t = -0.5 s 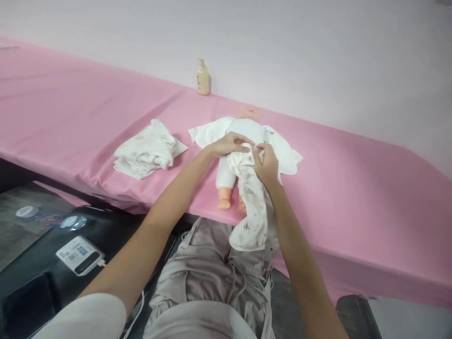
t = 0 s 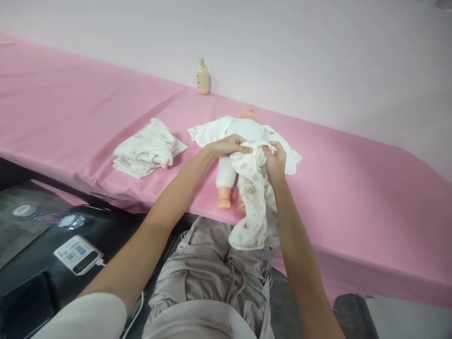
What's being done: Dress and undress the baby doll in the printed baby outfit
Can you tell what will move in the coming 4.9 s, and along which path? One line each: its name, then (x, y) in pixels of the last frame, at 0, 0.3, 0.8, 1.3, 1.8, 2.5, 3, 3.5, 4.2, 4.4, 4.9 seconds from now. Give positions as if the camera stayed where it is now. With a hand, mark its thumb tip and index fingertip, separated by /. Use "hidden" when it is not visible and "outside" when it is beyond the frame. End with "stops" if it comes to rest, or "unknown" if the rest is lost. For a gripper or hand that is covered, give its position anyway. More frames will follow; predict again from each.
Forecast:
printed baby pants: (253, 195) (255, 194) (257, 189) (262, 185) (260, 183) (258, 175) (261, 173) (260, 176) (262, 180) (262, 177) (267, 180)
left hand: (253, 152)/(247, 153) (254, 142)/(254, 148) (250, 136)/(257, 144) (254, 149)/(261, 151) (255, 152)/(261, 152) (247, 151)/(259, 141) (254, 145)/(260, 141) (255, 144)/(258, 143) (253, 158)/(263, 148) (251, 151)/(260, 148) (231, 128)/(235, 122)
right hand: (262, 145)/(262, 147) (257, 148)/(256, 148) (255, 156)/(252, 147) (267, 146)/(262, 141) (262, 148)/(259, 148) (258, 157)/(253, 146) (264, 146)/(257, 155) (260, 154)/(259, 146) (258, 163)/(256, 153) (271, 149)/(263, 150) (274, 150)/(283, 157)

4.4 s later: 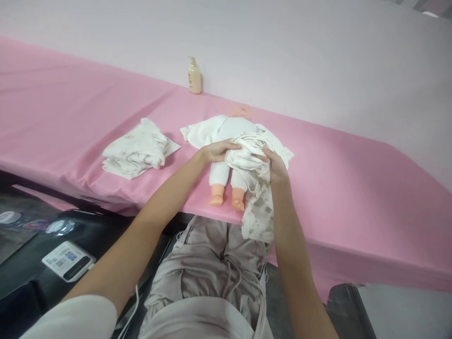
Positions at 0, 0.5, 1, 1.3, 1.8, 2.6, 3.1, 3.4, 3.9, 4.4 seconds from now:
printed baby pants: (254, 174) (259, 177) (255, 170) (258, 169) (248, 163) (254, 166) (241, 162) (235, 168) (228, 175) (242, 175)
left hand: (243, 149)/(252, 146) (223, 126)/(227, 121) (229, 152)/(233, 134) (239, 157)/(244, 143) (242, 142)/(234, 128) (242, 145)/(238, 145) (240, 140)/(239, 133) (232, 135)/(235, 131) (228, 145)/(238, 139) (228, 136)/(235, 128)
right hand: (261, 146)/(254, 148) (265, 147)/(274, 154) (262, 152)/(266, 146) (264, 152)/(267, 147) (251, 156)/(260, 139) (279, 127)/(283, 121) (246, 144)/(261, 114) unknown

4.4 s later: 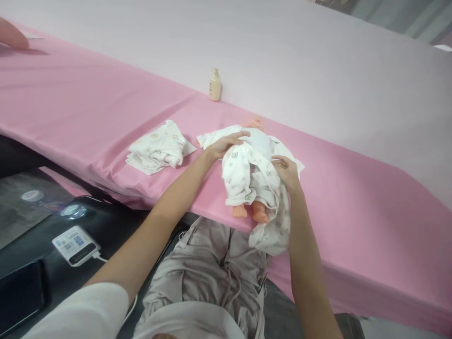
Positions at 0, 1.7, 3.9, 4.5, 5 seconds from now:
left hand: (245, 145)/(251, 138) (266, 172)/(246, 169) (263, 155)/(265, 160) (264, 170)/(267, 166) (266, 167)/(269, 164)
right hand: (272, 163)/(272, 158) (271, 151)/(265, 156) unknown

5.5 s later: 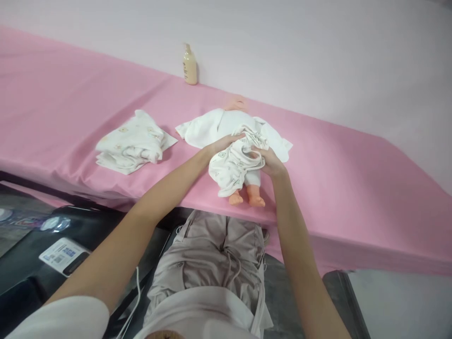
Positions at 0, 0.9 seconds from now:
left hand: (248, 135)/(255, 144) (248, 152)/(251, 148)
right hand: (250, 149)/(248, 145) (255, 146)/(261, 152)

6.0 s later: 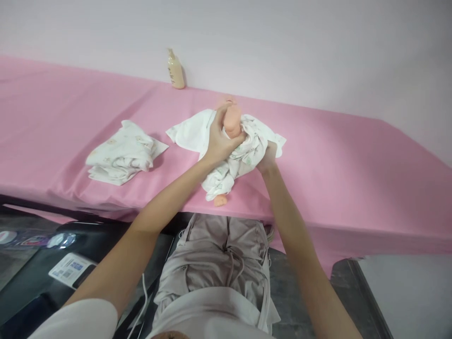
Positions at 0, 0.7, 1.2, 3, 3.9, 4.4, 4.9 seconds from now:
printed baby pants: (240, 158) (239, 171) (222, 169) (221, 176) (222, 165) (214, 170) (220, 178)
baby doll: (230, 137) (228, 132) (228, 132) (228, 132) (235, 144) (228, 146) (232, 152)
long-sleeved baby shirt: (215, 132) (215, 132) (215, 132) (215, 132) (215, 132) (215, 132) (228, 129)
left hand: (252, 131)/(237, 109) (251, 138)/(254, 139) (242, 139)/(248, 137) (223, 127)/(217, 132) (211, 120)/(218, 126) (214, 116)/(213, 125) (203, 127)/(195, 126)
right hand: (258, 135)/(246, 140) (257, 137)/(255, 143) (252, 143)/(253, 144) (252, 137)/(259, 147) unknown

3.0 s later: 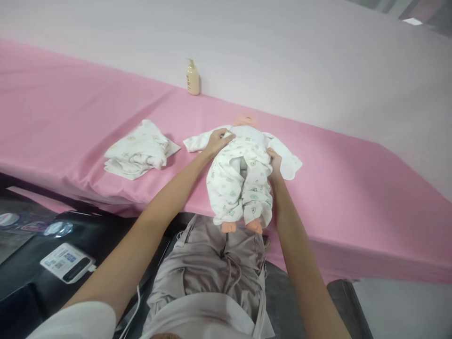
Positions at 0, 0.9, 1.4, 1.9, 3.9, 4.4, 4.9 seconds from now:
printed baby pants: (240, 181) (240, 171) (232, 175) (238, 183) stops
long-sleeved baby shirt: (247, 141) (247, 141) (247, 141) (237, 138) (245, 141) (246, 142) (240, 145)
left hand: (235, 136)/(228, 139) (225, 129)/(230, 135) (228, 125)/(226, 133) (215, 134)/(207, 131) (260, 129)/(260, 135) (255, 129)/(256, 130) (251, 126)/(254, 127)

